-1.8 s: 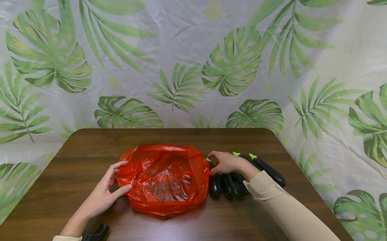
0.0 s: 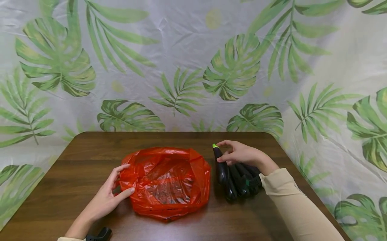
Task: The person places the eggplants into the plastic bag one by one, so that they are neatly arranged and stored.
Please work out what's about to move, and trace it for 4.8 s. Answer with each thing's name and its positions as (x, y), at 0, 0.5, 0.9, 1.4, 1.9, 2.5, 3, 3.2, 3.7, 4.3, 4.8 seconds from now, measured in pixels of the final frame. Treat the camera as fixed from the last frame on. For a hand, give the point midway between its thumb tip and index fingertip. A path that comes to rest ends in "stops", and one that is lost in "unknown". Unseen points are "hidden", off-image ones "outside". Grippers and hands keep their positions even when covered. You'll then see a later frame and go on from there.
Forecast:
dark purple eggplant with green stem: (220, 165) (217, 149) (195, 146) (167, 158) (152, 170) (150, 176) (151, 179) (150, 181) (151, 184) (151, 187) (149, 188)
right hand: (219, 152) (218, 135) (195, 131) (167, 141) (153, 153) (151, 160) (152, 164) (151, 166) (152, 170) (152, 176) (151, 177)

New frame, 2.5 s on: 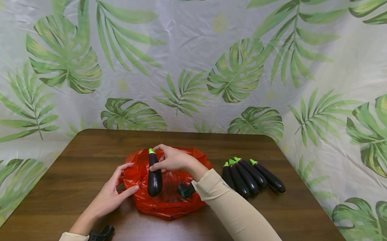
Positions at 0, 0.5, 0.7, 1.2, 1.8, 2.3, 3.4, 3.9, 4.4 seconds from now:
dark purple eggplant with green stem: (154, 174) (154, 177) (154, 179) (154, 182) (153, 185) stops
right hand: (155, 158) (155, 163) (154, 165) (155, 169) (154, 174) (153, 176) (155, 165) (155, 163) (161, 159)

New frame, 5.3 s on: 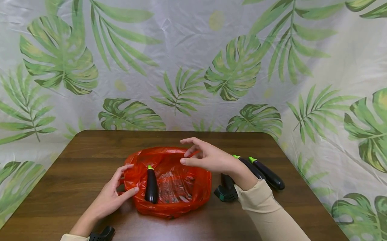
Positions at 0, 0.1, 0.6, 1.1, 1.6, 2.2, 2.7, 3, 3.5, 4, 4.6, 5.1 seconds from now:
right hand: (184, 151) (186, 151) (200, 151) (217, 153) (227, 160) (228, 167) (227, 168) (226, 168) (227, 169) (226, 170) (225, 171) (223, 173)

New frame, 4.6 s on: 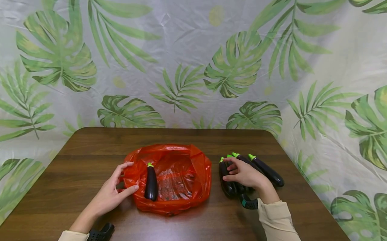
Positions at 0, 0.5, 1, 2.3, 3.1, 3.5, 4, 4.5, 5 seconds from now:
dark purple eggplant with green stem: (226, 179) (224, 179) (221, 180) (219, 183) (219, 182) (218, 177) (220, 169) (221, 159) (218, 151)
right hand: (225, 169) (222, 170) (220, 172) (217, 175) (217, 174) (218, 168) (220, 160) (223, 150) (220, 141)

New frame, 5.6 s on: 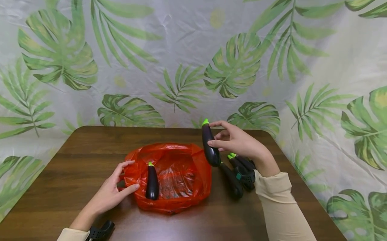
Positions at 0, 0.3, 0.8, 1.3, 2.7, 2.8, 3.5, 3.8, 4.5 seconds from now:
dark purple eggplant with green stem: (210, 144) (201, 145) (182, 151) (169, 158) (166, 176) (166, 177) (166, 180) (164, 181) (163, 183)
right hand: (212, 134) (202, 135) (182, 141) (169, 148) (165, 168) (165, 168) (165, 173) (164, 173) (163, 176)

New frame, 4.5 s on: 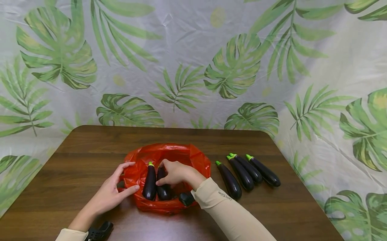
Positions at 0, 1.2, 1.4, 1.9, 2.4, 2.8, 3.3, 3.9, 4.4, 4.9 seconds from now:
right hand: (162, 176) (163, 175) (163, 174) (164, 173) (162, 168) (159, 163) (162, 154) (176, 145) (194, 138) (209, 140)

